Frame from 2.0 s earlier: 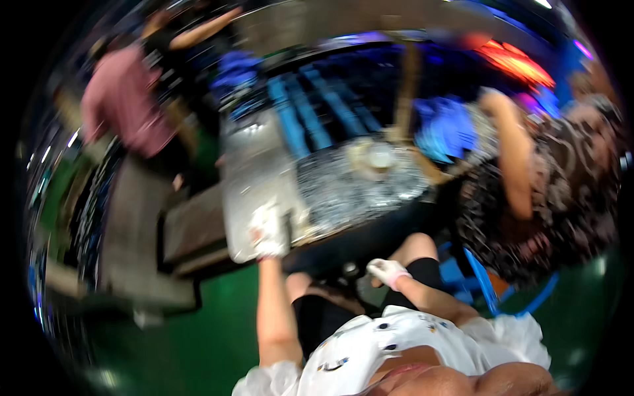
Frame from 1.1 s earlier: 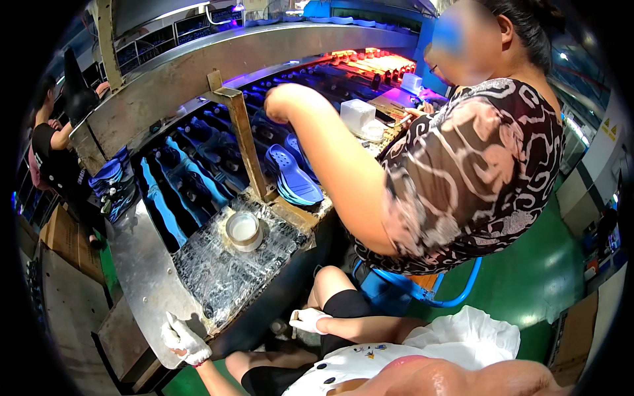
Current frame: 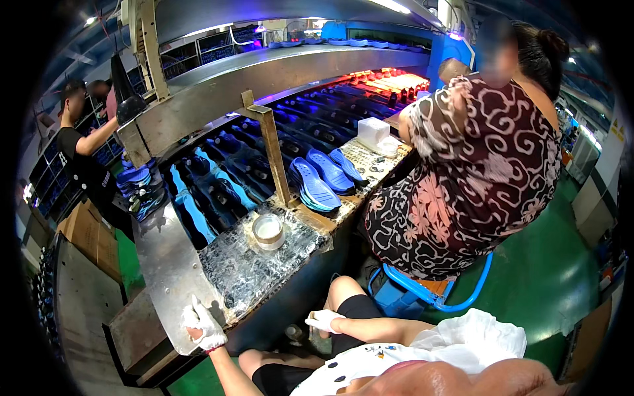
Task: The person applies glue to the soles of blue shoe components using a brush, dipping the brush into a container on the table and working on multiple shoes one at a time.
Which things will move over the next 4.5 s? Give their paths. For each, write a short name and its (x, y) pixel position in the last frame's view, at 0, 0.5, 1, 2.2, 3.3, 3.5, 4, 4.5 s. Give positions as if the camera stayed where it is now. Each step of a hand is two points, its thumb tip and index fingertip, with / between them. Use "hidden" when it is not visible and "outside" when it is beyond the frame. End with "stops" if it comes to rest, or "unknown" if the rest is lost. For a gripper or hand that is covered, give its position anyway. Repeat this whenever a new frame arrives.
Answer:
left hand: (194, 299)/(202, 312) (200, 302)/(209, 313) (200, 305)/(206, 317) (204, 307)/(207, 315) (205, 315)/(209, 325) (205, 315)/(209, 327) (209, 299)/(207, 308) (200, 298)/(186, 292)
right hand: (304, 322)/(311, 323) (304, 325)/(308, 324) (305, 328)/(308, 327) (302, 328)/(309, 328) (297, 336)/(299, 337) (298, 336)/(301, 337) (301, 332)/(303, 333) (311, 330)/(309, 329)

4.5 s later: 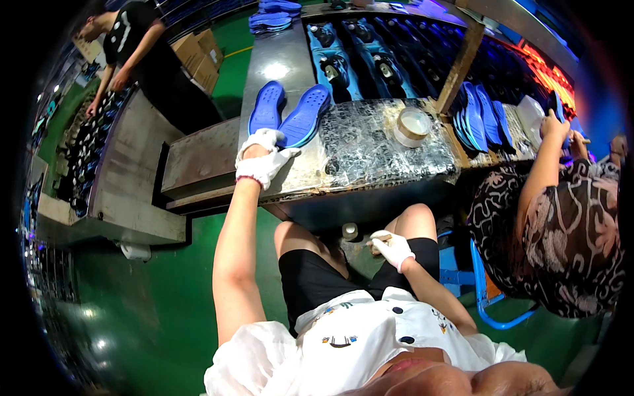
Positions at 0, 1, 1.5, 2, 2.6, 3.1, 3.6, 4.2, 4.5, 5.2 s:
wooden glue brush: (377, 241) (434, 109) (443, 210) (428, 229) (426, 245) (414, 241) (427, 246) (412, 244) (416, 241) (413, 224)
blue shoe sole: (304, 116) (300, 189) (278, 163) (307, 172) (316, 181) (307, 189) (308, 199) (300, 195) (307, 184) (361, 172)
left hand: (295, 152)/(281, 139) (285, 198)/(290, 202) (328, 176)/(297, 167) (356, 192)/(321, 181) (367, 198)/(329, 176) (362, 203)/(332, 190) (364, 208)/(348, 202) (355, 209)/(325, 197) (358, 206)/(316, 188) (390, 203)/(373, 186)
right hand: (374, 241)/(372, 239) (438, 113)/(441, 108) (457, 215)/(457, 205) (428, 232)/(434, 226) (421, 246)/(429, 239) (414, 246)/(414, 241) (430, 247)/(432, 244) (424, 246)/(420, 242) (419, 245)/(423, 240) (420, 221)/(416, 223)

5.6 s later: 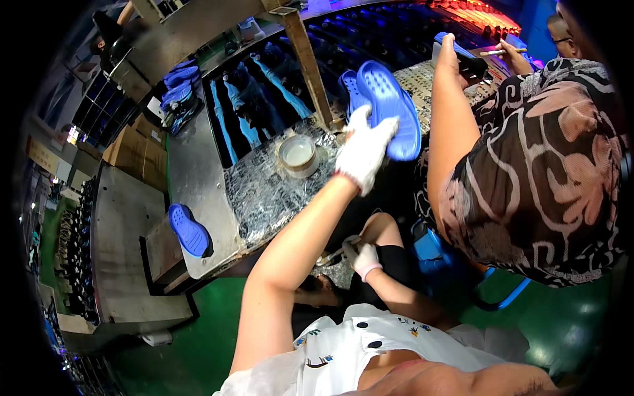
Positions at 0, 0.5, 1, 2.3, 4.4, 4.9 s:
wooden glue brush: (337, 253) (339, 251) (334, 144) (340, 163) (329, 209) (326, 211)
blue shoe sole: (388, 109) (394, 89) (394, 89) hidden hidden hidden
blue shoe sole: (189, 230) (192, 232) (194, 234) (159, 244) (227, 230) (246, 229)
left hand: (392, 123)/(366, 109) (192, 184)/(175, 183) (190, 241)/(192, 242) (179, 242)/(176, 242) (230, 232)/(232, 231) (251, 235)/(256, 230)
right hand: (343, 244)/(345, 243) (344, 242)/(347, 243) (339, 136)/(342, 135) (345, 155)/(348, 153) (338, 232)/(335, 209) (320, 231)/(311, 222)

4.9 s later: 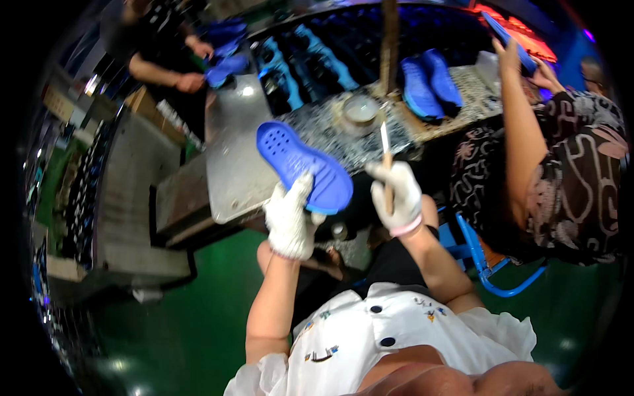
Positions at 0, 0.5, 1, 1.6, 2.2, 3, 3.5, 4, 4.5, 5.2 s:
wooden glue brush: (386, 163) (368, 224) (365, 221) (366, 224) (352, 238) (391, 177) (371, 199) (334, 234) (338, 237) (357, 233)
blue shoe sole: (304, 168) (425, 90) stops
left hand: (311, 174)/(312, 171) (431, 97)/(419, 97) (328, 212)/(334, 223) (301, 227)/(299, 232) (331, 254)/(322, 253) (335, 273)/(328, 276) (331, 277)/(326, 281) (330, 277)/(326, 281) (324, 244)/(326, 253) (268, 173)/(246, 162)
right hand: (374, 184)/(372, 170) (370, 239)/(364, 230) (366, 234)/(362, 229) (365, 234)/(361, 229) (352, 242)/(348, 239) (504, 54)/(510, 36) (396, 158)/(386, 142) (340, 242)/(334, 239) (339, 240)/(338, 239) (353, 235)/(353, 235)

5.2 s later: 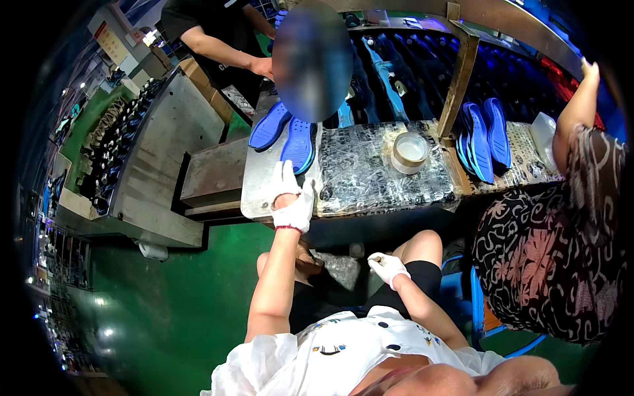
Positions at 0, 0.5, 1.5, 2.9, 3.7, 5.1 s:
wooden glue brush: (374, 260) (382, 261) (393, 267) (392, 276) (382, 259) (367, 259)
blue shoe sole: (298, 145) (306, 189) (265, 209) (284, 202) (405, 186) (500, 138)
blue shoe sole: (269, 126) (269, 126) (269, 126) (269, 126) (269, 126) (262, 141)
left hand: (307, 181)/(289, 164) (320, 227)/(314, 224) (314, 232)/(285, 220) (323, 230)/(298, 217) (419, 221)/(412, 209) (240, 152)/(233, 161)
right hand: (370, 261)/(370, 260) (379, 260)/(378, 255) (413, 277)/(411, 260) (396, 274)/(396, 269) (376, 262)/(378, 261) (366, 257)/(369, 256)

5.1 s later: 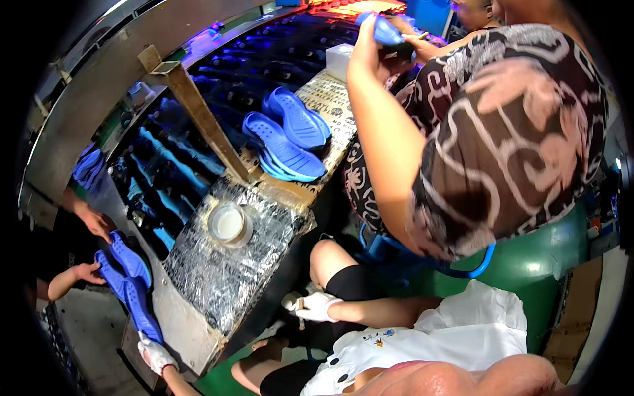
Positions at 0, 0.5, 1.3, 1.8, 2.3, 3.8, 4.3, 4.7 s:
wooden glue brush: (300, 313) (313, 298) (309, 311) (297, 364) (299, 370) (312, 292) (310, 287) (308, 288)
blue shoe sole: (142, 311) (185, 345) (196, 384) (203, 383) (205, 376) (280, 161) (272, 159) (272, 159)
left hand: (140, 332)/(145, 341) (177, 376)/(187, 374) (229, 377)/(220, 370) (245, 372)/(234, 366) (250, 366)/(241, 360) (316, 198)/(297, 190) (213, 273)/(204, 272) (171, 298)/(163, 298)
right hand: (297, 313)/(299, 309) (310, 302)/(315, 300) (320, 306)/(309, 303) (303, 361)/(294, 364) (301, 367)/(296, 368) (312, 287)/(311, 285) (311, 281)/(310, 281) (309, 282)/(309, 282)

